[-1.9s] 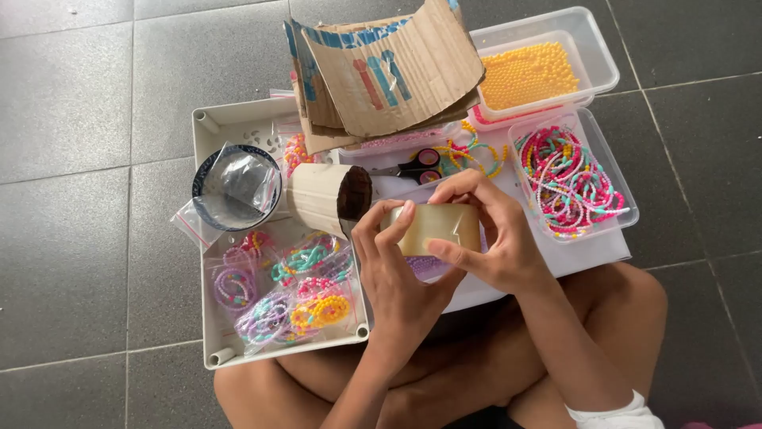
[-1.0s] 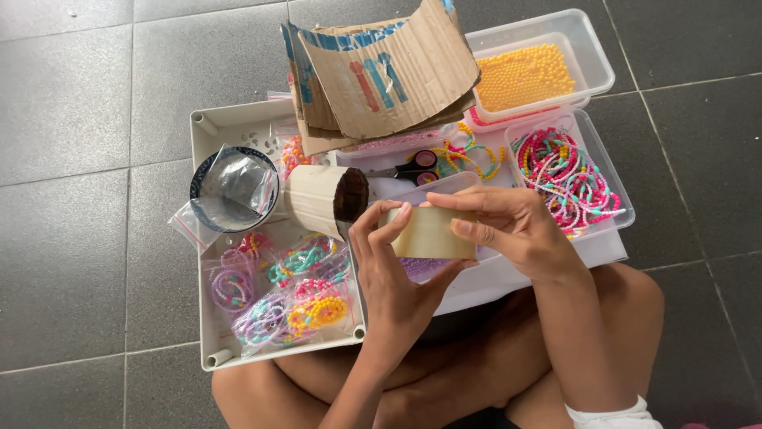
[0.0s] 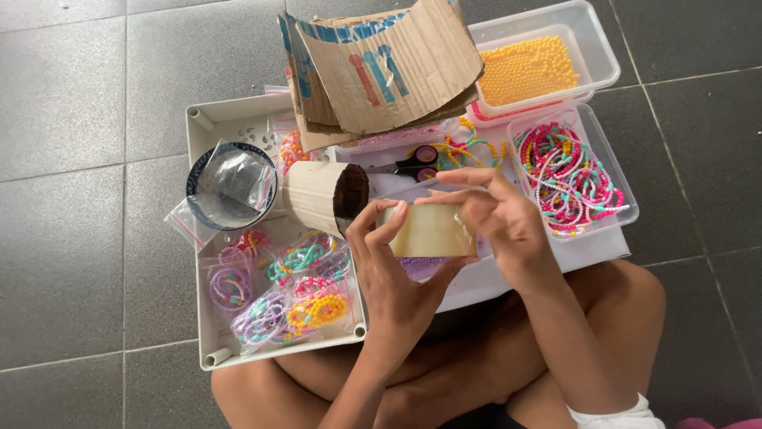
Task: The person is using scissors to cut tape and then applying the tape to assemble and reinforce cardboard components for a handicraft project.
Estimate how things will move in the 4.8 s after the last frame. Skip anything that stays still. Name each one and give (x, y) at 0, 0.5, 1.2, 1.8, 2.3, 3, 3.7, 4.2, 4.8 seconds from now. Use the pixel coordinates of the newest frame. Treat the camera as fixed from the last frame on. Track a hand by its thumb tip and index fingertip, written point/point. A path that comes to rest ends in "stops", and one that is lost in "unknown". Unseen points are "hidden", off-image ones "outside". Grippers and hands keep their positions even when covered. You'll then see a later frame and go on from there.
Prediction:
roll of clear packing tape: (431, 230) (431, 233) (424, 224) (426, 208) (429, 229) (429, 230) (437, 223) (434, 213) (435, 213)
left hand: (471, 254)/(405, 206) (472, 259)/(405, 208) (457, 239)/(386, 203) (478, 256)/(394, 200) (471, 265)/(380, 196) (450, 261)/(408, 194) (456, 263)/(408, 199) (454, 260)/(404, 193) (461, 260)/(404, 198)
right hand: (473, 211)/(442, 177) (471, 213)/(438, 181) (423, 247)/(440, 190) (431, 235)/(474, 218) (417, 272)/(415, 193) (411, 243)/(414, 202) (422, 249)/(447, 231) (433, 245)/(433, 226) (441, 251)/(438, 242)

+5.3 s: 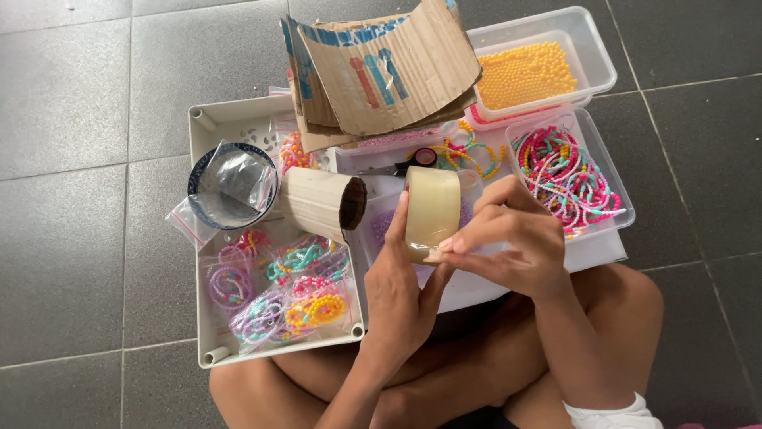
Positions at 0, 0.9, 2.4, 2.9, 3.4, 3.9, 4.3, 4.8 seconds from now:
roll of clear packing tape: (432, 213) (434, 213) (430, 240) (426, 240) (446, 243) (444, 248) (437, 252) (414, 259)
left hand: (455, 261)/(400, 199) (457, 257)/(403, 202) (451, 258)/(419, 204) (450, 256)/(416, 205) (472, 279)/(421, 206) (447, 277)/(428, 210) (446, 277)/(416, 216) (439, 266)/(402, 231)
right hand: (437, 255)/(457, 244) (436, 256)/(450, 254) (472, 212)/(494, 208) (478, 219)/(495, 212) (491, 205)/(506, 191) (500, 206)/(516, 196) (487, 193)/(497, 180) (470, 203)/(460, 181)

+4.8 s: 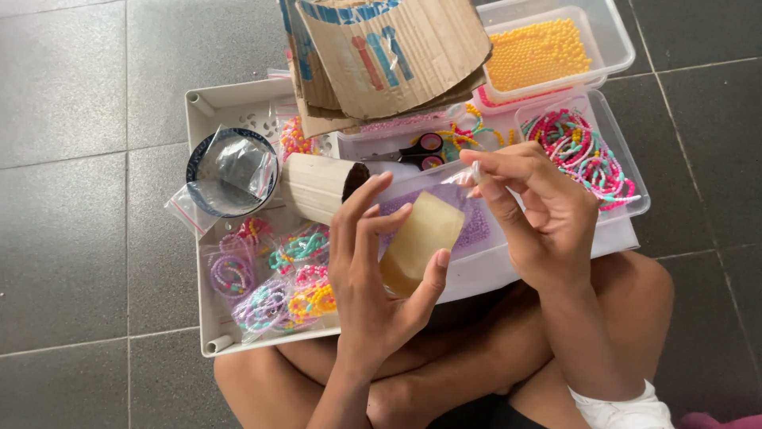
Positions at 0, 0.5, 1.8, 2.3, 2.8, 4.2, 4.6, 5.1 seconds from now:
black and pink scissors: (413, 154) (413, 154) (413, 154) (413, 154) (409, 143) (493, 156) (501, 212) (482, 206)
left hand: (447, 251)/(410, 215) (434, 252)/(391, 203) (427, 167)/(425, 143) (419, 174)/(433, 153) (418, 176)/(423, 163) (427, 198)/(432, 172) (425, 195)/(432, 171) (425, 195)/(433, 178)
right hand: (480, 186)/(471, 162) (469, 198)/(486, 163) (480, 181)/(469, 120) (429, 173)/(439, 177) (435, 170)/(447, 175) (519, 182)/(506, 141) (552, 259)/(518, 193) (536, 236)/(506, 180)

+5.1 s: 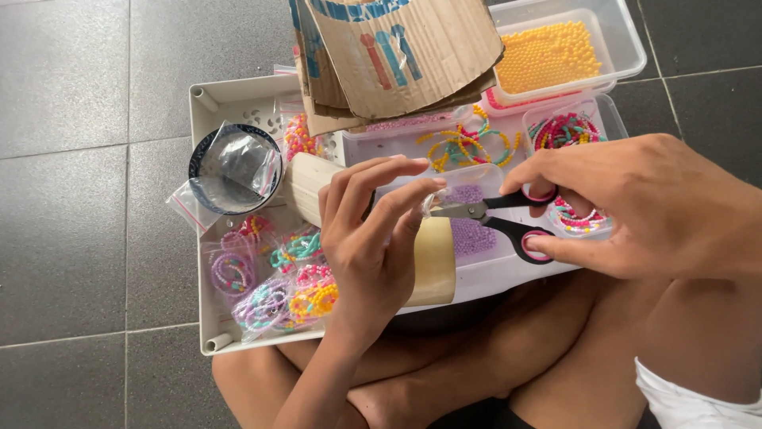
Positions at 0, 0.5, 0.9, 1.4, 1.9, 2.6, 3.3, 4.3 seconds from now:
roll of clear packing tape: (430, 259) (426, 256) (427, 258) (428, 260) (426, 255) (423, 251) (426, 262) (428, 223)
black and pink scissors: (491, 214) (498, 222) (480, 219) (461, 219) (466, 218) (465, 200) (468, 208) (468, 208)
small crumpled scrap of clear tape: hidden hidden hidden hidden (405, 180) (403, 171) (435, 192) (456, 165)
left hand: (431, 201)/(440, 184) (427, 197)/(432, 180) (425, 200)/(431, 182) (427, 205)/(432, 184) (402, 201)/(398, 156) (397, 200)/(392, 154) (434, 210)/(428, 186) (467, 258)/(387, 189)
right hand: (544, 244)/(515, 185) (565, 266)/(525, 190) (539, 261)/(511, 189) (521, 253)/(492, 203) (532, 250)/(494, 192) (488, 221)/(494, 207) (432, 211)/(443, 181) (463, 177)/(461, 172)

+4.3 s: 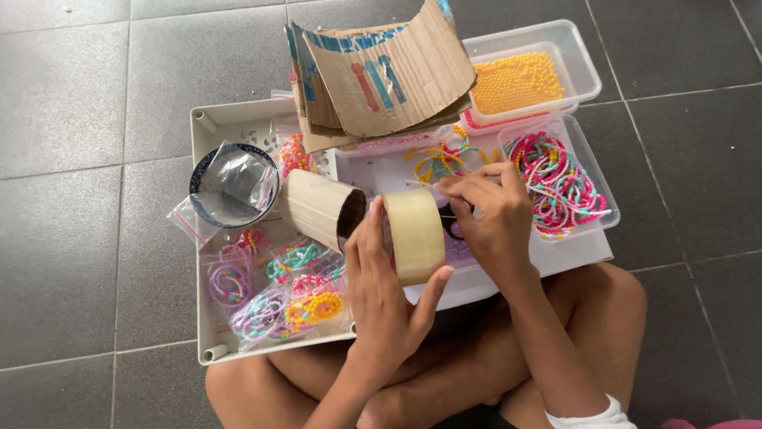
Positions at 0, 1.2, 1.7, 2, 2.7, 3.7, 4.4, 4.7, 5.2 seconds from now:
roll of clear packing tape: (414, 236) (417, 248) (416, 247) (415, 243) (417, 242) (416, 235) (415, 185) (406, 190) (405, 180)
left hand: (451, 267)/(377, 205) (451, 284)/(385, 224) (451, 283)/(386, 222) (445, 281)/(388, 226) (445, 277)/(392, 222) (468, 293)/(388, 230) (468, 295)/(435, 240) (423, 289)/(432, 254) (416, 298)/(430, 263)
right hand: (445, 195)/(443, 191) (436, 210)/(462, 221) (434, 209)/(458, 153) (450, 197)/(449, 184) (440, 208)/(441, 203) (406, 298)/(469, 197) (458, 211)/(419, 158) (442, 210)/(404, 167) (436, 198)/(406, 154)

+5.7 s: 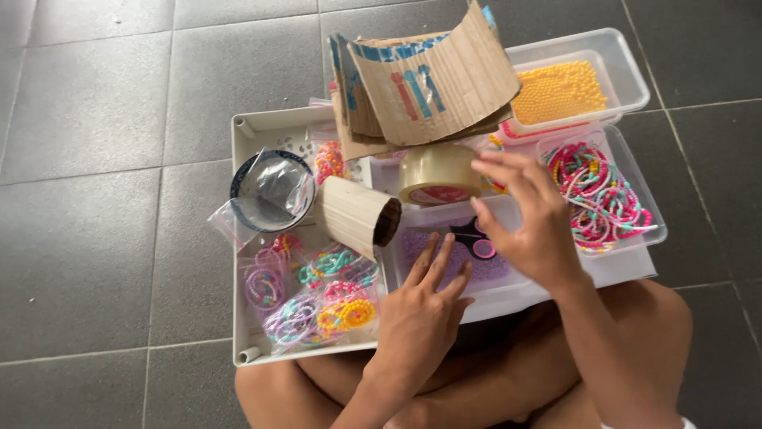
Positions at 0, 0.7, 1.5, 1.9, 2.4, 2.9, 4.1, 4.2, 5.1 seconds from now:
rolled cardboard piece: (358, 216) (358, 216) (353, 204) (377, 204) (460, 230) (469, 226) (437, 231) (447, 234) (452, 236)
left hand: (462, 300)/(466, 268) (397, 258)/(377, 238) (393, 289)/(330, 203) (406, 295)/(330, 198) (408, 251)/(384, 209) (458, 269)/(408, 211) (458, 266)/(400, 210) (458, 265)/(386, 207) (415, 261)/(395, 195)
right hand: (476, 205)/(476, 165) (471, 229)/(475, 210) (356, 234)/(353, 189) (406, 236)/(394, 194) (473, 253)/(476, 224) (488, 244)/(504, 184) (477, 258)/(467, 251) (481, 271)/(472, 249) (479, 285)/(468, 274)

